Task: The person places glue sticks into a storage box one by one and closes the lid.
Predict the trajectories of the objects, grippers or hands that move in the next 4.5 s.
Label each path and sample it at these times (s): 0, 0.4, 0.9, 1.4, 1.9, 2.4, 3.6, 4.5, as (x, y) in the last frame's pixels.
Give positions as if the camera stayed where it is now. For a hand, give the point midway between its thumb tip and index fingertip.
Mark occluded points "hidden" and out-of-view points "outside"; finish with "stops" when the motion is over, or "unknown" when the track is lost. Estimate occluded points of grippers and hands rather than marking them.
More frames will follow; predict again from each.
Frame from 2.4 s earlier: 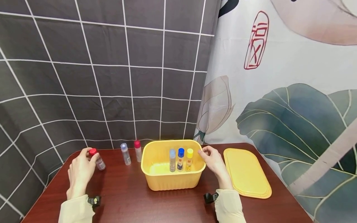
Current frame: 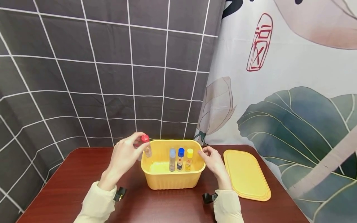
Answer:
red-capped glue stick: (147, 146) (160, 154) (164, 158) stops
left hand: (149, 141) (165, 149) (168, 154) (169, 156) (170, 156) (171, 154) (141, 133) (129, 140)

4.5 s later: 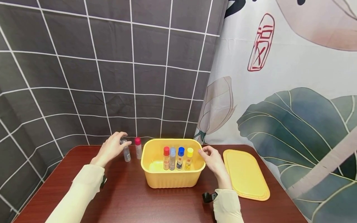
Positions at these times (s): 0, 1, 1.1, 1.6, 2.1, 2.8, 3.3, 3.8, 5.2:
lavender-capped glue stick: (127, 152) (125, 150) (125, 149) (124, 146) (126, 142) (137, 136) (151, 141) (158, 150) (160, 158)
left hand: (130, 139) (127, 144) (126, 145) (124, 141) (126, 138) (138, 131) (154, 138) (162, 147) (165, 153)

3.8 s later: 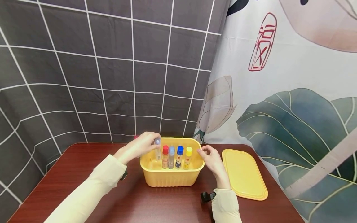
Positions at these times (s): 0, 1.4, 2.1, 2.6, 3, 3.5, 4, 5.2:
lavender-capped glue stick: (158, 149) (159, 157) stops
crimson-capped pale pink glue stick: (136, 137) (136, 137) (136, 137) (136, 137) (136, 137) (136, 137) (133, 150) (134, 136)
left hand: (162, 146) (165, 152) (164, 145) (153, 132) (143, 133) (140, 137) (140, 140) (137, 126)

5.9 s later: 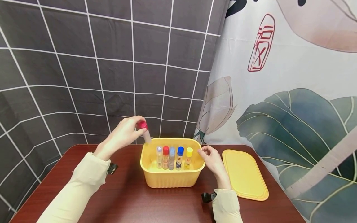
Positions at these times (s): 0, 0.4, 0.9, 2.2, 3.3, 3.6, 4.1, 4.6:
crimson-capped pale pink glue stick: (146, 133) (147, 142) (152, 151) (153, 157) stops
left hand: (146, 128) (150, 137) (155, 147) (155, 152) (153, 142) (150, 144) (147, 151) (146, 152)

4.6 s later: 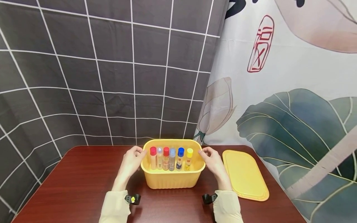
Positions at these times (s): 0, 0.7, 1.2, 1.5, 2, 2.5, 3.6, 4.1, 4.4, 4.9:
yellow storage box lid: (245, 175) (245, 175) (245, 175) (245, 175) (245, 175) (245, 175) hidden (245, 173) (246, 171) (248, 167)
right hand: (202, 153) (203, 152) (221, 161) (236, 168) (248, 172) (258, 175) unknown

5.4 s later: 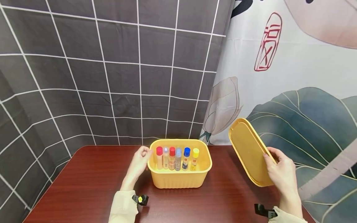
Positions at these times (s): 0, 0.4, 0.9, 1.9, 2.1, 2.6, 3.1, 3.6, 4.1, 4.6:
yellow storage box lid: (253, 152) (237, 137) (213, 132) (194, 137) (192, 138) (188, 141) (185, 143) (184, 140) (183, 141) (183, 144)
left hand: (153, 153) (153, 153) (153, 153) (151, 151) (147, 147) (156, 132) (161, 134) (159, 134) (156, 135) (157, 138)
right hand: (269, 152) (254, 149) (233, 149) (211, 152) (210, 152) (204, 154) (200, 157) (204, 154) (220, 135) (214, 141)

